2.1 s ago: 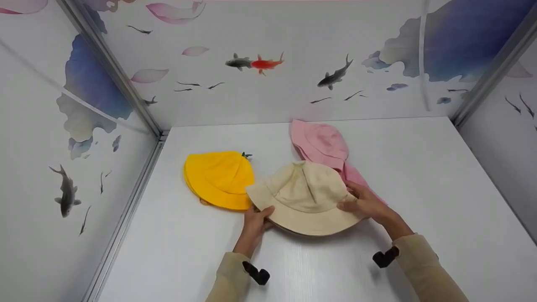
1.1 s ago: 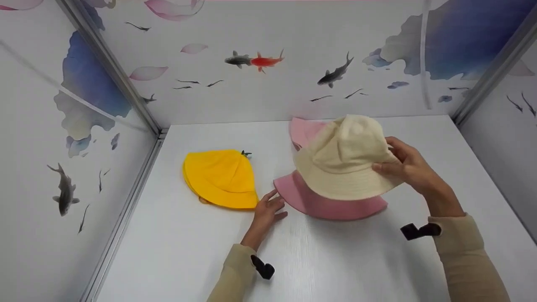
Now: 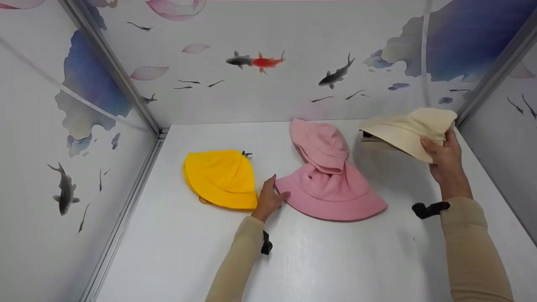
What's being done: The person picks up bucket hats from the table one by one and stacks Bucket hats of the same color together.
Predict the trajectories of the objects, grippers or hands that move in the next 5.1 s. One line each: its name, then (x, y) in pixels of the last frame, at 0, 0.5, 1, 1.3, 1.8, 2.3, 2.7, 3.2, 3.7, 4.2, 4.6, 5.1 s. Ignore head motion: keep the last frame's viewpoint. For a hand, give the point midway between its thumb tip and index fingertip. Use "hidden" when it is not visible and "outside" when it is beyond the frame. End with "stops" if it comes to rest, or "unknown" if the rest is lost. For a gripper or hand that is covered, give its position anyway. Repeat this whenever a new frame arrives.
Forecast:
beige bucket hat: (409, 133) (400, 157) (393, 153) stops
larger darker pink bucket hat: (331, 194) (331, 194) (332, 194) (333, 195) (334, 195) (334, 193) (333, 196) (331, 199) (324, 199) (324, 197) (324, 195) (320, 189)
left hand: (287, 183) (288, 186) (287, 187) (291, 187) (298, 187) (303, 193) (301, 196) (300, 196) (299, 195) (299, 192) (296, 186) (285, 181)
right hand: (428, 132) (423, 164) (415, 174) (410, 176) (412, 182) (418, 178) (400, 170) (355, 163) (339, 165) (355, 184) (359, 188) (359, 172)

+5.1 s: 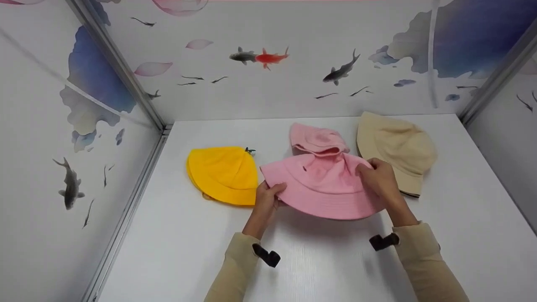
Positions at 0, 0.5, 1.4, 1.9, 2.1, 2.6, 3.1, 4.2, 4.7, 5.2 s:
larger darker pink bucket hat: (323, 186) (316, 180) (303, 183) (293, 183) (287, 186) (279, 190) (280, 190) (281, 192) (288, 194) (292, 194)
smaller light pink bucket hat: (319, 140) (319, 140) (319, 140) (319, 140) (319, 140) (319, 140) (322, 155) (325, 152) (334, 145) (335, 142)
left hand: (288, 178) (279, 182) (266, 181) (258, 182) (255, 182) (250, 184) (250, 185) (249, 192) (255, 194) (260, 193)
right hand: (362, 169) (357, 165) (341, 172) (338, 171) (344, 170) (348, 170) (345, 170) (346, 157) (351, 149) (349, 140)

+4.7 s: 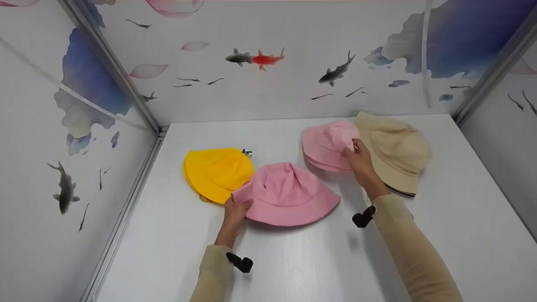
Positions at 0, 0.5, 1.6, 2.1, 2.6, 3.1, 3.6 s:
larger darker pink bucket hat: (285, 195) (289, 195) (301, 200) (305, 210) (304, 217) stops
smaller light pink bucket hat: (331, 146) (331, 144) (303, 156) (286, 175) (298, 185) (303, 186) (307, 184)
left hand: (252, 196) (257, 195) (260, 183) (253, 184) (268, 186) (273, 195) (268, 182)
right hand: (347, 149) (346, 140) (322, 153) (308, 169) (327, 180) (341, 183) (348, 184)

